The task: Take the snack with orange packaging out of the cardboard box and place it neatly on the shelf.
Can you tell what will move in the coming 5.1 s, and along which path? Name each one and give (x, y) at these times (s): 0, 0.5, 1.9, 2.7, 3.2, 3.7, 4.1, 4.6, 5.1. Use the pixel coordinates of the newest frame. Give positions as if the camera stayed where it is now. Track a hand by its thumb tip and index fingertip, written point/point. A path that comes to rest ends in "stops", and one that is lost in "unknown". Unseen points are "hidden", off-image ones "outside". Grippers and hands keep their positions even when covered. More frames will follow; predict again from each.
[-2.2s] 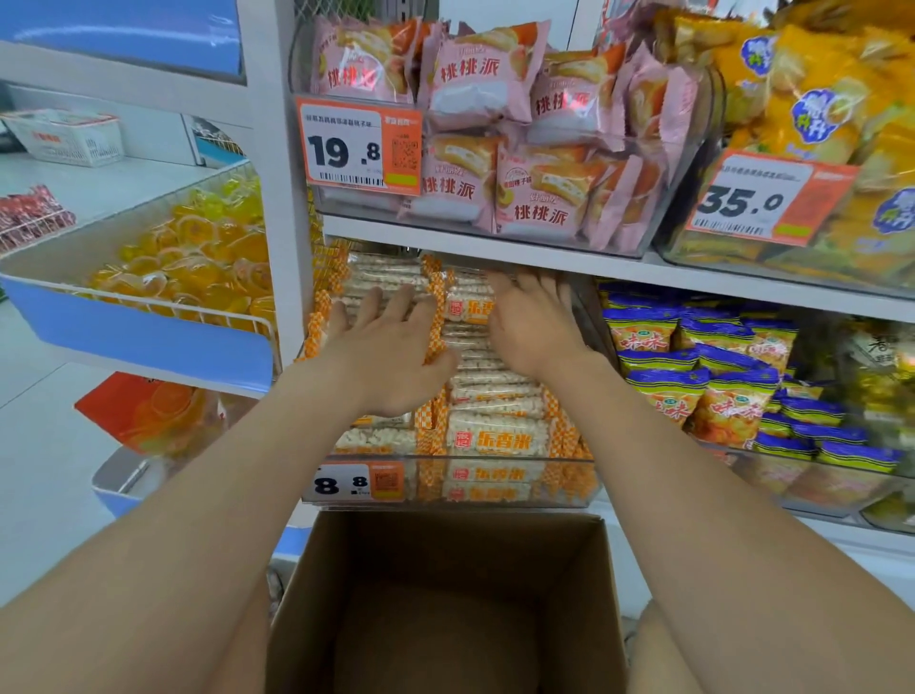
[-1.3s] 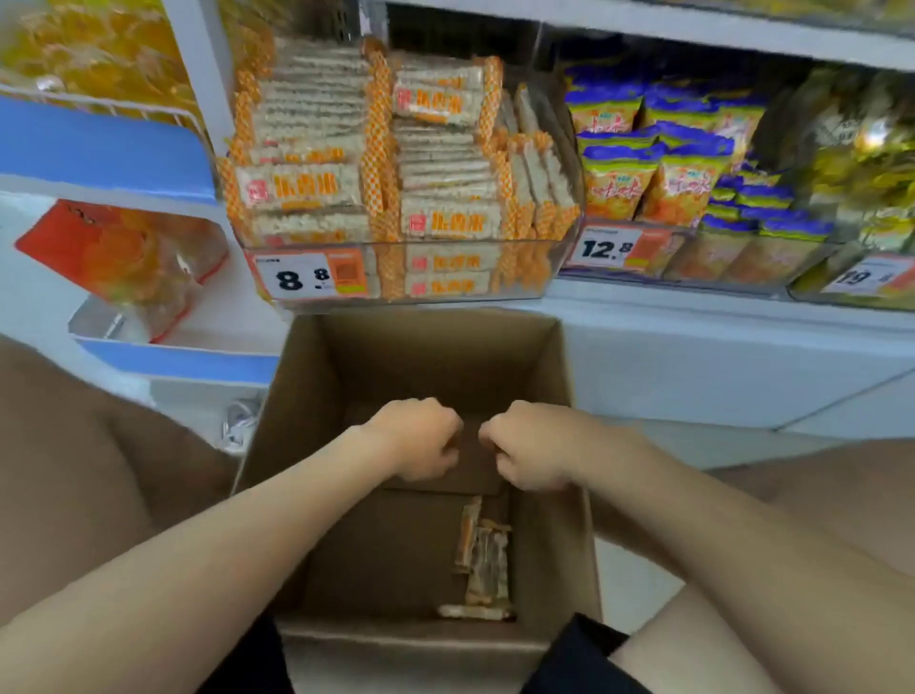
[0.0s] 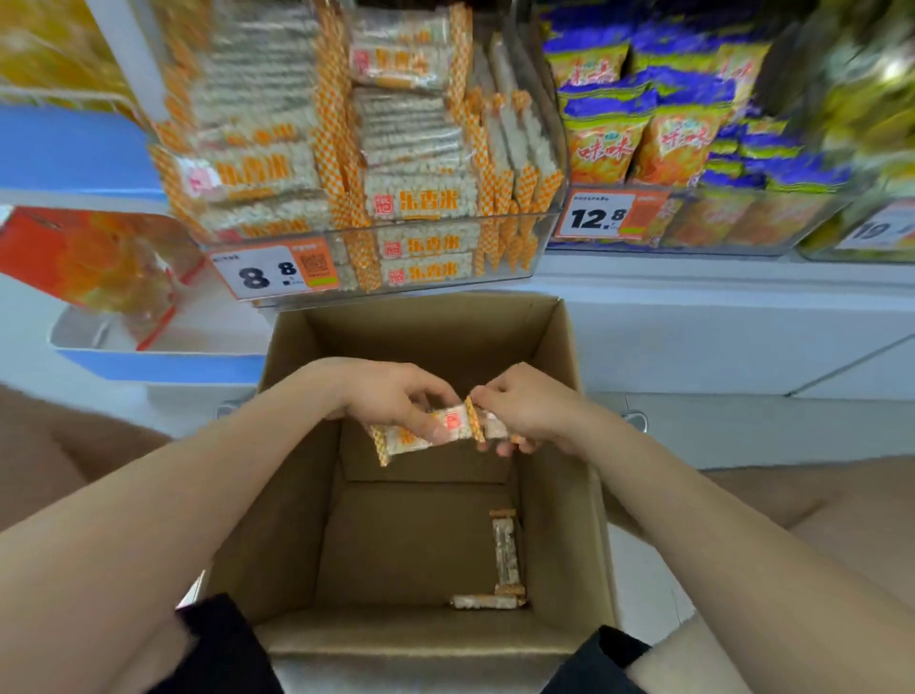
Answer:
pair of orange-wrapped rice bars: (440, 426) (429, 284) (426, 165) (433, 52) (408, 64) (400, 78) (391, 68) (406, 83) (406, 83)
left hand: (446, 435)/(463, 413) (401, 320)/(408, 270) (451, 173)/(424, 133) (377, 44)/(348, 15) (389, 72)/outside (375, 80)/(382, 8) (399, 65)/outside (343, 85)/(324, 15) (469, 439)/(464, 432)
right hand: (476, 386)/(476, 424) (472, 320)/(475, 266) (471, 165)/(510, 154) (476, 104)/(472, 41) (436, 87)/(424, 39) (422, 45)/(429, 13) (416, 68)/(417, 19) (436, 89)/(440, 3) (514, 431)/(515, 444)

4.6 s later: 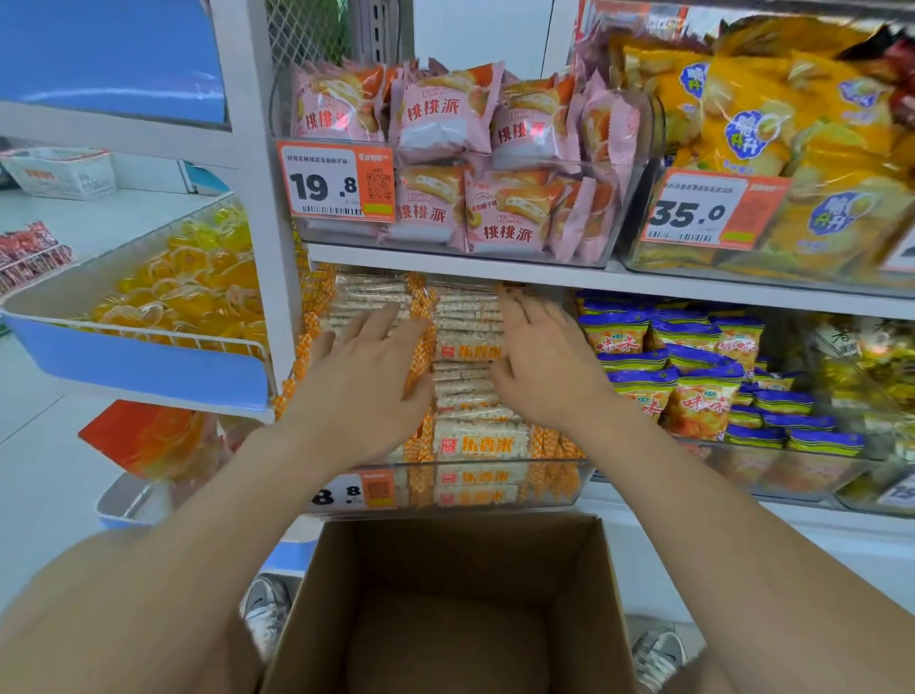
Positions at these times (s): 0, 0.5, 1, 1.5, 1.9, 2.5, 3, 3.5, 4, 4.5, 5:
pair of orange-wrapped rice bars: hidden outside outside outside outside outside (502, 688) (517, 592) (497, 526) (488, 364) (459, 366)
left hand: (433, 369)/(424, 318) outside outside outside outside outside outside (471, 565)/(478, 519) (491, 505)/(483, 452) (413, 388)/(389, 338) (433, 393)/(401, 324)
right hand: (499, 362)/(505, 304) outside outside/(564, 680) (548, 683)/(543, 665) (551, 687)/(550, 679) (552, 687)/(555, 690) outside/(512, 658) (546, 553)/(522, 548) (514, 527)/(503, 472) (531, 379)/(506, 332) (483, 372)/(470, 310)

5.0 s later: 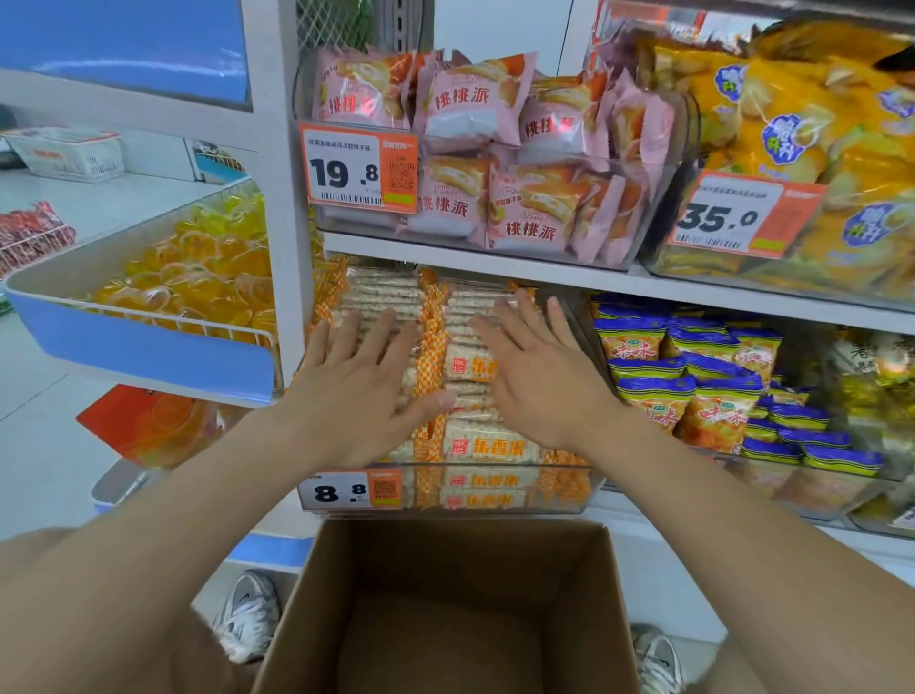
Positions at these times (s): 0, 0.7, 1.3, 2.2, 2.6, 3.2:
pair of orange-wrapped rice bars: (473, 363) (493, 371) stops
left hand: (447, 390)/(415, 319) (431, 357)/(399, 312) (424, 390)/(404, 337) (461, 432)/(440, 354) (422, 432)/(366, 346) (417, 447)/(356, 338)
right hand: (498, 371)/(485, 308) (469, 358)/(467, 312) (447, 392)/(477, 328) (532, 420)/(558, 378) (460, 412)/(470, 352) (485, 429)/(488, 355)

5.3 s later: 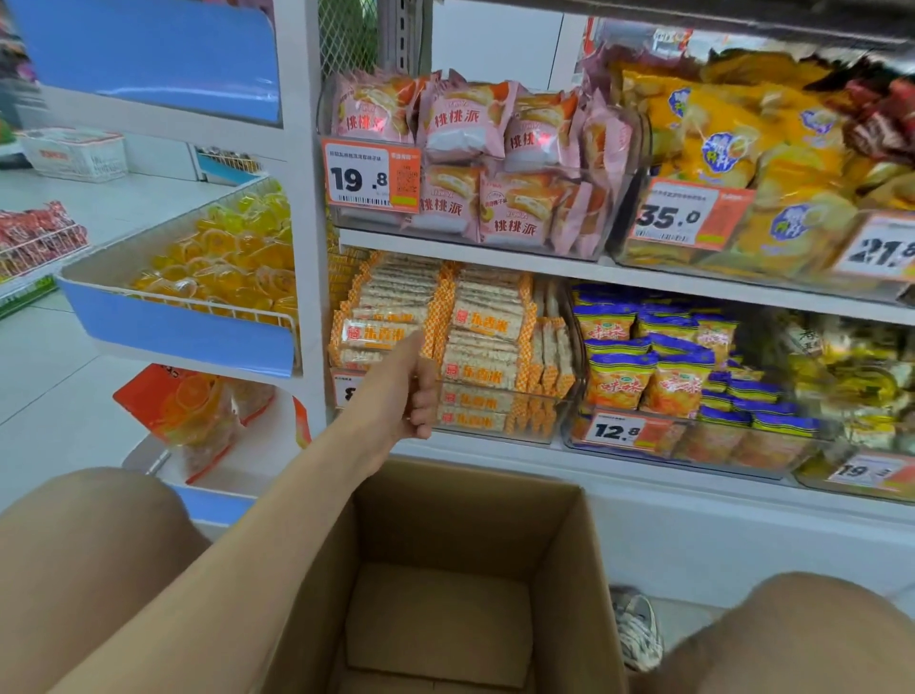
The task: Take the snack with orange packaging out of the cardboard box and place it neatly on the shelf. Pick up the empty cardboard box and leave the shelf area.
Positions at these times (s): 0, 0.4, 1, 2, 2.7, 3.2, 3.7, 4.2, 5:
open brown cardboard box: (443, 601) (441, 663) (448, 664) outside hidden hidden hidden hidden hidden
left hand: (428, 335)/(421, 391) (400, 506)/(386, 481) (339, 549)/(342, 481) outside unknown

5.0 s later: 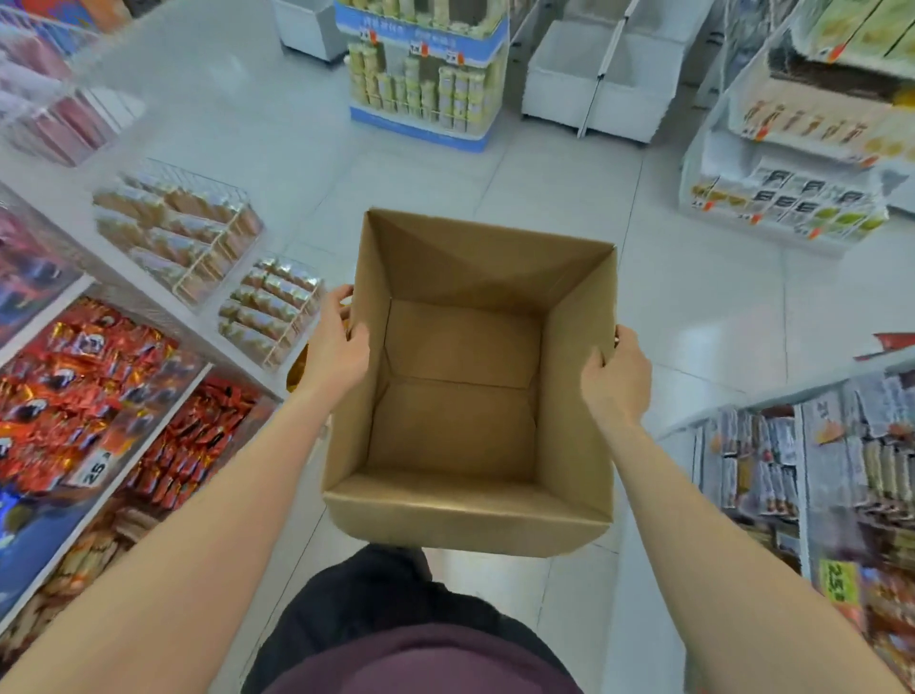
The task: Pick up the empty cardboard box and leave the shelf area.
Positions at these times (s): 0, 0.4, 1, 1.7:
open brown cardboard box: (472, 384) (456, 214) (400, 115) (345, 185)
left hand: (358, 323)/(349, 284) (365, 170)/(362, 145) (324, 111)/(312, 98) (301, 209)/(282, 204)
right hand: (600, 352)/(612, 334) (558, 182)/(565, 172) (457, 81)/(458, 74) (372, 154)/(366, 147)

